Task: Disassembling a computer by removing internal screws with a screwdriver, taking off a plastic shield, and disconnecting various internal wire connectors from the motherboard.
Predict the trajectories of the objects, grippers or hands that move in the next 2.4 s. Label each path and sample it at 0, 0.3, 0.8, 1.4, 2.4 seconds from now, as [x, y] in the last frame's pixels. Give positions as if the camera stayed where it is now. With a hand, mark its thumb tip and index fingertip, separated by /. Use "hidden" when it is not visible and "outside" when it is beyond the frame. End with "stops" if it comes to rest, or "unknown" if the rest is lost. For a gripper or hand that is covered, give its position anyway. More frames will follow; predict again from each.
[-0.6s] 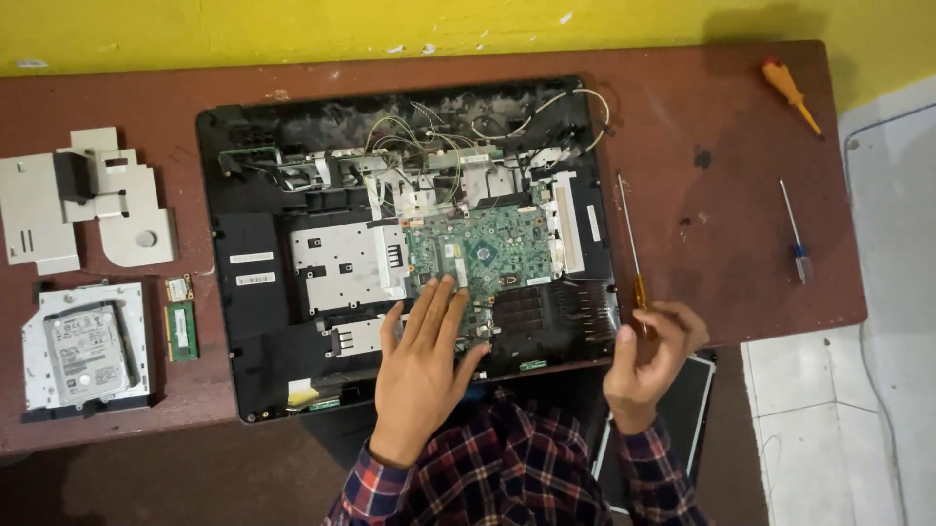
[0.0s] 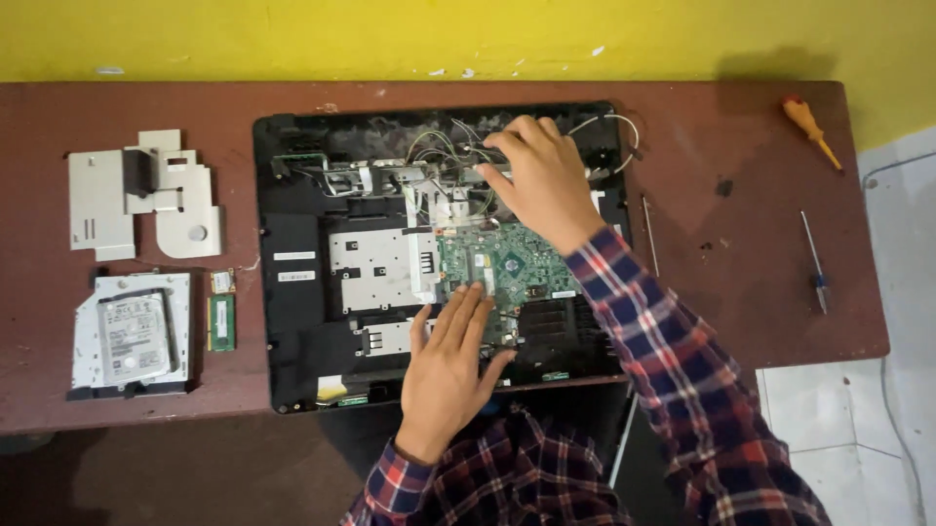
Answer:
bundle of thin colored wires with white connector: [465, 148] [469, 147] [491, 163] [550, 114] [652, 142]
left hand: [513, 348]/[491, 298] [514, 349]/[489, 298] [514, 348]/[489, 296] [515, 346]/[491, 296] [474, 233]/[471, 189]
right hand: [483, 169]/[494, 146] [484, 146]/[492, 150] [518, 102]/[522, 109] [673, 47]/[657, 55] [844, 120]/[870, 95]

